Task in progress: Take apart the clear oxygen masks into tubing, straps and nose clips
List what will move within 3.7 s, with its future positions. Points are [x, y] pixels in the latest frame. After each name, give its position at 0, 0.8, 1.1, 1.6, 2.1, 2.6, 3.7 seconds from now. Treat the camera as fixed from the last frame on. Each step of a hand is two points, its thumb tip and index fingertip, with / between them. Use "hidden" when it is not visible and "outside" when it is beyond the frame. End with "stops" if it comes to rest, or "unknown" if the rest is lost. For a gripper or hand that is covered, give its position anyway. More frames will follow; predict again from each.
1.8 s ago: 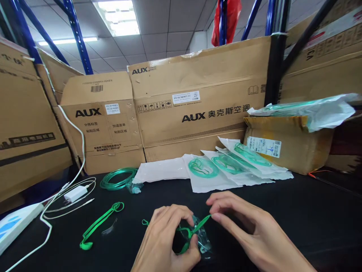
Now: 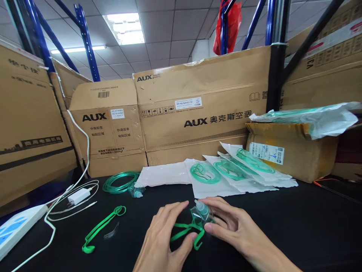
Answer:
clear oxygen mask with green strap: [202, 215] [205, 212] [208, 208] [200, 228] [199, 224] [199, 228] [235, 208]
coiled green oxygen tubing: [122, 182] [122, 182] [122, 182] [122, 182] [124, 179] [115, 171] [176, 227]
left hand: [184, 229]/[190, 203] [174, 230]/[179, 220] [164, 262]/[163, 266] [153, 246]/[156, 248] [127, 187]/[127, 182] [118, 170]/[118, 168] [173, 257]/[178, 248]
right hand: [203, 224]/[197, 205] [204, 214]/[202, 201] [207, 210]/[199, 193] [199, 235]/[191, 215] [197, 235]/[190, 214] [196, 239]/[189, 216] [234, 214]/[225, 188]

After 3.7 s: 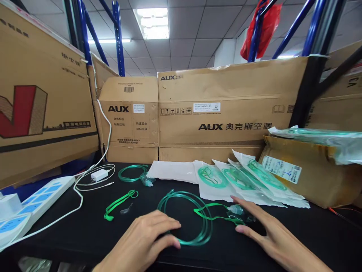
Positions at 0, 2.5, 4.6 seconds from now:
clear oxygen mask with green strap: [240, 215] [218, 231] [218, 235]
left hand: [180, 240]/[183, 235] [182, 227]/[186, 231] unknown
right hand: [238, 219]/[232, 195] [204, 244]/[205, 221] [207, 242]/[206, 222]

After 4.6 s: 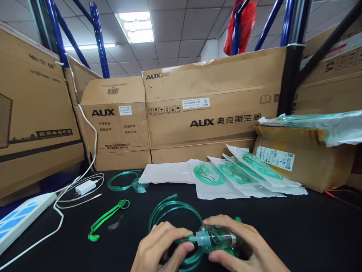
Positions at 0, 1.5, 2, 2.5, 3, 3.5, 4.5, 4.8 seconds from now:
clear oxygen mask with green strap: [219, 240] [220, 240] [220, 243] [220, 246] [218, 247] [218, 246] [218, 250] [220, 244]

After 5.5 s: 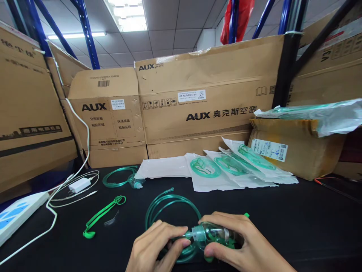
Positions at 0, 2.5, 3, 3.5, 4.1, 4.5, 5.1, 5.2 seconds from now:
clear oxygen mask with green strap: [215, 236] [216, 232] [215, 233] [213, 227] [212, 231] [213, 234] [216, 229] [216, 229]
right hand: [197, 248]/[198, 236] [198, 245]/[198, 230] [199, 248]/[198, 230] [204, 238]/[196, 216] [205, 243]/[196, 219] [201, 250]/[194, 221] [202, 235]/[199, 227] [203, 234]/[200, 227]

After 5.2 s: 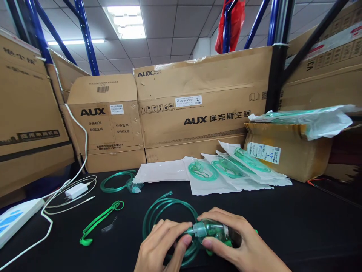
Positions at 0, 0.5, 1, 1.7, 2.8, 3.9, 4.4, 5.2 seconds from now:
clear oxygen mask with green strap: [213, 232] [213, 234] [214, 237] [214, 238] [207, 235] [210, 231] [211, 231] [211, 238]
left hand: [186, 237]/[193, 229] [186, 236]/[189, 233] [187, 240]/[191, 236] [188, 240]/[192, 236] [187, 238]/[193, 240] [185, 238]/[191, 226] [185, 236]/[189, 230] [185, 238]/[188, 243]
right hand: [200, 237]/[197, 230] [200, 242]/[199, 236] [197, 245]/[197, 237] [198, 251]/[196, 234] [201, 250]/[196, 227] [199, 238]/[196, 224] [200, 237]/[197, 221] [196, 243]/[198, 239]

